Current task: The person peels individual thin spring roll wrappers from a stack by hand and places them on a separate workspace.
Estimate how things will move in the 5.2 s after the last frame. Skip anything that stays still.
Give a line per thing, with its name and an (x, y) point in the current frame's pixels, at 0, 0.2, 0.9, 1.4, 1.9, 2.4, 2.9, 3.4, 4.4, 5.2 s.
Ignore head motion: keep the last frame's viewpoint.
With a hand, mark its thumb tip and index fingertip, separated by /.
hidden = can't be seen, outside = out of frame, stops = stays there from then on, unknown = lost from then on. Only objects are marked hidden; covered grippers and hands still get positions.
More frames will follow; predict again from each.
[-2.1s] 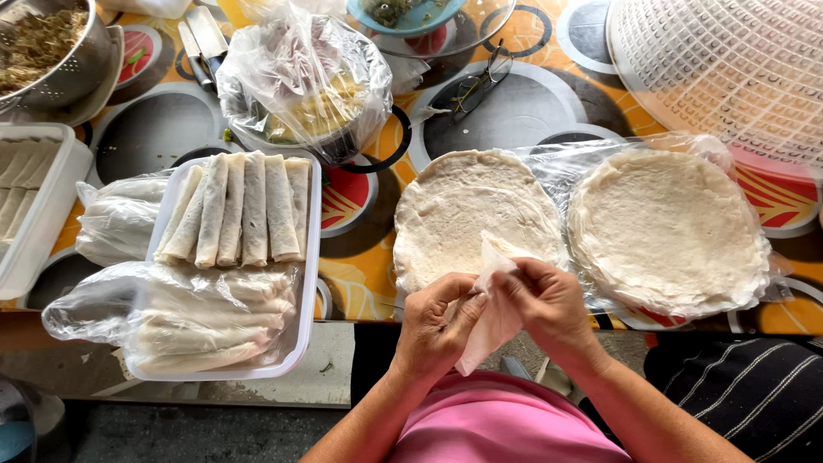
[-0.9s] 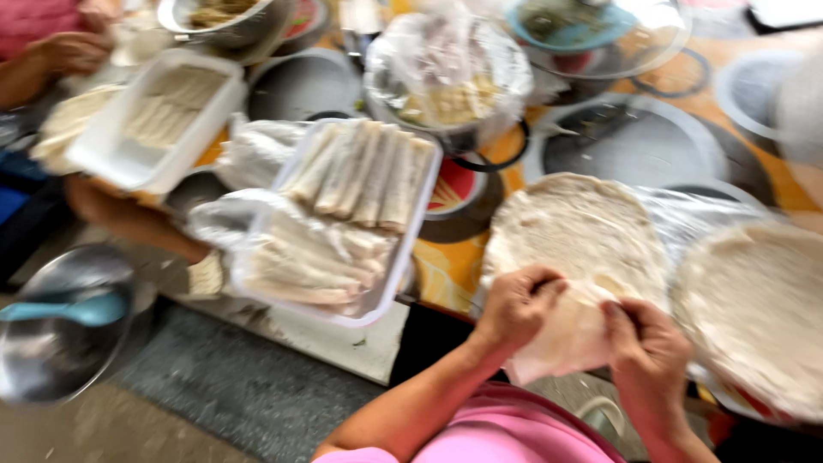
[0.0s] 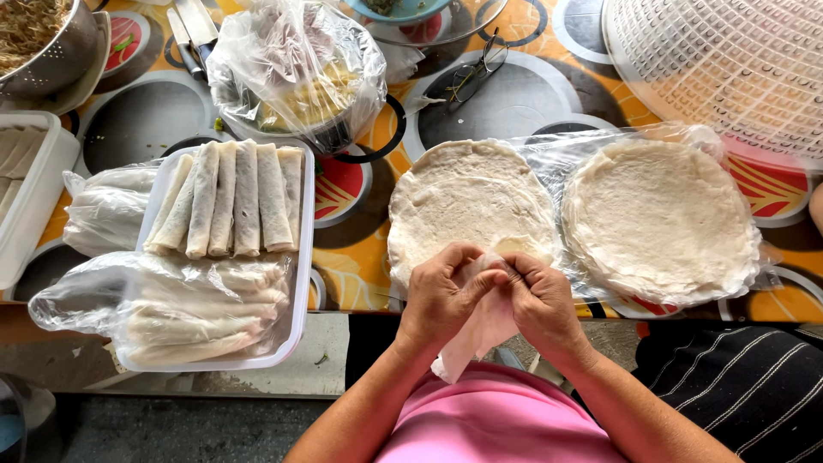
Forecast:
thin plain spring roll wrapper: (484, 319) (486, 320) (489, 305) (498, 293) (517, 281) (527, 267) (539, 251) (543, 240) (541, 215) (554, 239)
thin spring roll wrapper with green mark: (478, 324) (480, 325) (474, 315) (482, 303) (473, 296) (504, 272) (497, 255) (512, 248) (492, 232) (525, 246)
small green leaf scrap: hidden hidden hidden hidden (482, 309) (509, 279) (497, 264) (512, 252) (471, 238) hidden
left hand: (499, 274)/(480, 256) (493, 263)/(486, 265) (487, 261)/(481, 258) (470, 261)/(467, 265) (483, 274)/(471, 266) (483, 211)/(495, 221) (469, 195)/(477, 210) (528, 224)/(520, 218) (461, 188)/(468, 203) (541, 178)/(529, 173)
right hand: (501, 272)/(486, 271) (500, 269)/(489, 272) (519, 262)/(504, 264) (489, 279)/(485, 273) (518, 270)/(512, 271) (512, 213)/(509, 202) (549, 196)/(548, 187) (561, 178)/(548, 188) (566, 181)/(554, 159) (547, 184)/(562, 199)

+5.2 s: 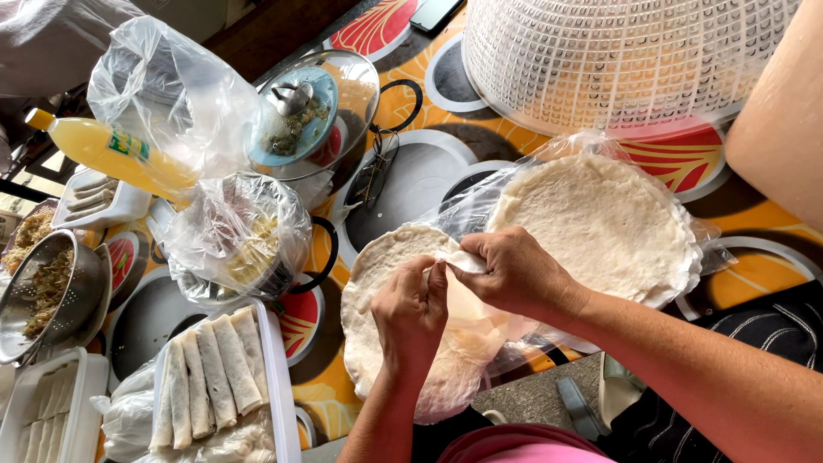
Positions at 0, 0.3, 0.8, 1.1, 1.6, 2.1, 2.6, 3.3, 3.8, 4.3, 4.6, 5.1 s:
thin plain spring roll wrapper: (478, 315) (478, 315) (477, 298) (481, 277) (492, 232) (507, 209) (604, 173) (552, 260) (570, 230) (569, 234) (593, 223) (593, 223)
thin spring roll wrapper with green mark: (460, 328) (462, 328) (458, 316) (448, 298) (399, 280) (377, 297) (341, 324) (423, 324) (423, 324) (423, 324) (423, 324) (406, 352)
small green leaf scrap: hidden hidden hidden hidden hidden hidden (345, 331) (459, 340) stops
left hand: (442, 263)/(431, 262) (434, 265)/(427, 259) (432, 259)/(431, 262) (426, 263)/(422, 264) (355, 275)/(354, 293) (296, 292)/(302, 297) (250, 316)/(256, 317) (503, 263)/(500, 250) (527, 246)/(525, 256) (516, 272)/(514, 268) (419, 315)/(403, 295) (408, 339)/(389, 324)
right hand: (451, 266)/(476, 270) (450, 268)/(462, 264) (446, 276)/(456, 270) (468, 237)/(475, 237) (501, 194)/(504, 196) (535, 163)/(537, 162) (600, 119)/(604, 118) (569, 216)/(577, 222) (619, 251)/(613, 251) (619, 295)/(623, 280) (534, 280)/(538, 270) (451, 283)/(454, 281)

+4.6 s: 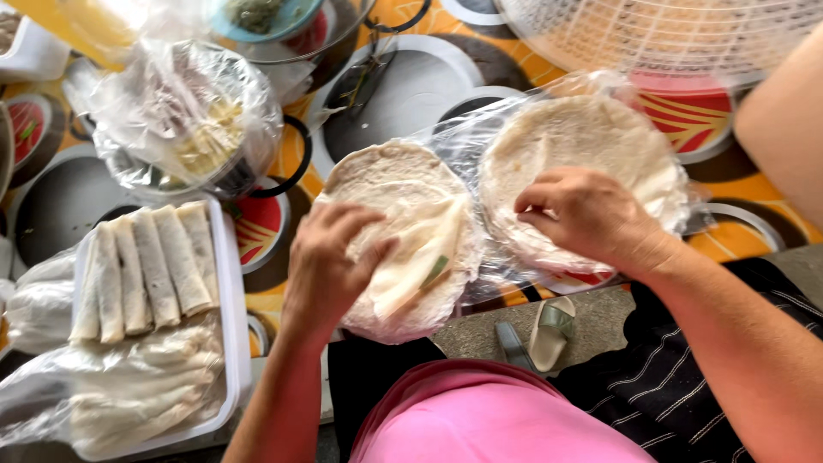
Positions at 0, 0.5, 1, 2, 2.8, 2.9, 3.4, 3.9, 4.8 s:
thin spring roll wrapper with green mark: (418, 255) (387, 276) (343, 248) (511, 189) (562, 171) (575, 172) stops
small green leaf scrap: (436, 270) (435, 278) (383, 273) (488, 201) (552, 180) (550, 182) hidden hidden (625, 156)
left hand: (397, 244)/(381, 221) (375, 273)/(356, 256) (353, 212)/(357, 203) (414, 94)/(416, 91) (506, 140)/(505, 97) (514, 153)/(519, 130) (524, 178)/(528, 171) (527, 181)/(537, 165) (529, 174)/(538, 159)
right hand: (518, 221)/(522, 212) (428, 218)/(431, 217) (433, 189)/(424, 125) (616, 106)/(598, 90) (591, 145)/(596, 129) (558, 173)/(560, 165) (546, 179)/(533, 177) (548, 176)/(537, 175) (630, 156)/(624, 157)

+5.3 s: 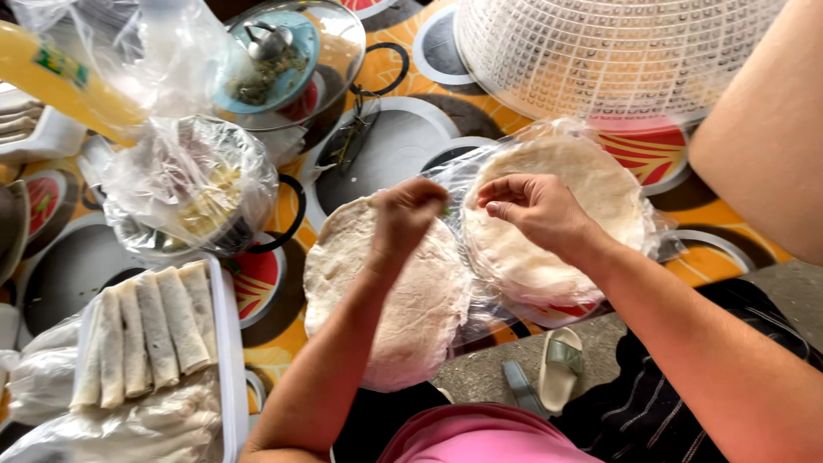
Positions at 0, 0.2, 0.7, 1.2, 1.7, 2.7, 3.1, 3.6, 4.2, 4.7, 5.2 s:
round pale spring roll wrapper: (392, 309) (392, 309) (392, 309) (392, 309) (392, 309) (392, 309) (392, 309) (392, 309) (365, 324) (354, 325) (364, 329)
small green leaf scrap: (445, 210) (305, 160) (289, 155) (289, 155) (289, 155) (289, 155) (289, 155) (289, 155) hidden hidden hidden
left hand: (437, 197)/(444, 194) (306, 176)/(300, 149) (369, 279)/(355, 253) (530, 243)/(530, 242) (557, 234)/(549, 231) (550, 233)/(546, 234) (544, 226)/(546, 222) (474, 190)/(472, 193) (295, 356)/(285, 331) (347, 388)/(353, 369) (367, 391)/(378, 383)
right hand: (486, 209)/(479, 198) (468, 280)/(465, 267) (487, 325)/(490, 313) (559, 266)/(569, 250) (593, 290)/(581, 274) (590, 289)/(577, 271) (587, 289)/(576, 277) (572, 280)/(576, 271) (461, 326)/(455, 299) (437, 366)/(432, 356) (404, 411)/(406, 372)

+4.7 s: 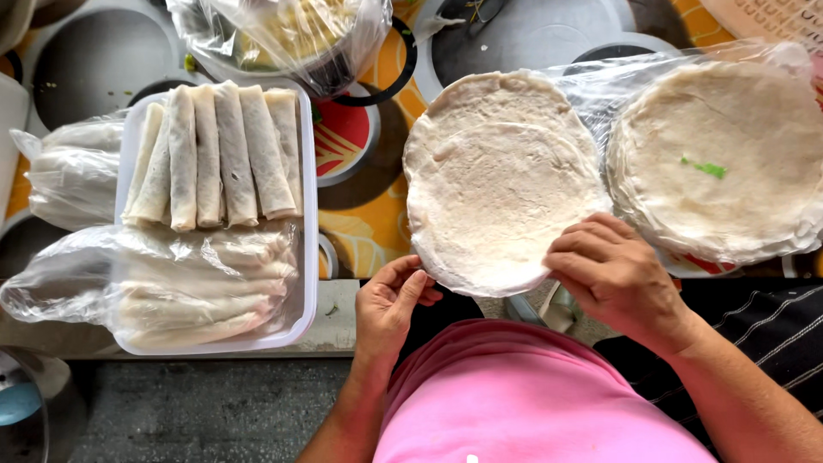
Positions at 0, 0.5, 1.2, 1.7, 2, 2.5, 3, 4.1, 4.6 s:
round pale spring roll wrapper: (504, 208) (504, 217) (503, 218) (506, 223) stops
left hand: (420, 275)/(423, 258) (443, 283)/(454, 278) (464, 300)/(470, 291) (474, 298)/(468, 291) (469, 298)/(469, 287) (467, 296)/(469, 287) (474, 300)/(466, 281) (482, 295)/(488, 297) (474, 289)/(486, 290)
right hand: (547, 277)/(547, 266) (509, 312)/(517, 275) (479, 287)/(482, 281) (480, 286)/(483, 281) (484, 278)/(484, 274) (479, 305)/(488, 286) (488, 305)/(490, 293) (495, 289)/(497, 278) (497, 301)/(501, 291)

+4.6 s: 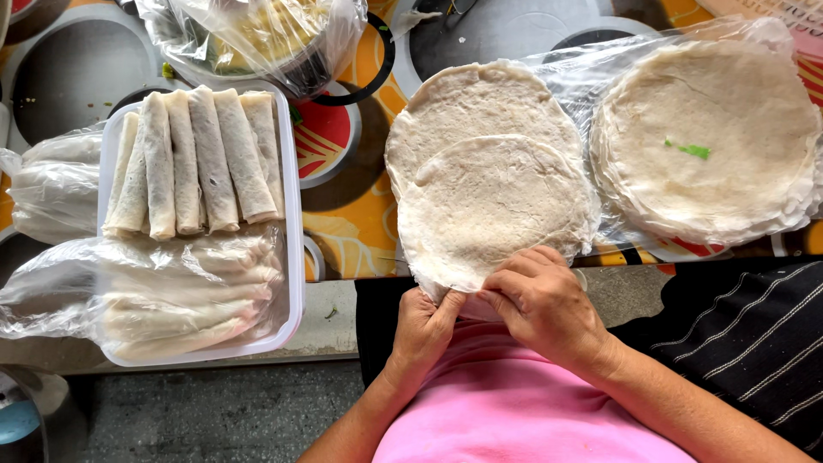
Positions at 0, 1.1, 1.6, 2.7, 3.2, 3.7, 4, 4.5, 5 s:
round pale spring roll wrapper: (492, 219) (491, 219) (496, 223) (494, 223) (490, 228) (489, 235) (490, 232) (502, 235) (508, 236)
left hand: (462, 288)/(474, 288) (476, 300)/(482, 281) (475, 298)/(486, 293) (463, 295)/(464, 304) (453, 286)/(454, 283) (444, 288)/(450, 284) (431, 266)/(436, 260) (436, 267)/(443, 268) (439, 264)/(442, 262)
right hand: (484, 299)/(488, 288) (491, 310)/(494, 292) (514, 283)/(517, 272) (473, 296)/(489, 282) (468, 267)/(465, 254) (454, 249)/(463, 249) (462, 254)/(459, 242) (474, 227)/(472, 219) (457, 251)/(455, 233)

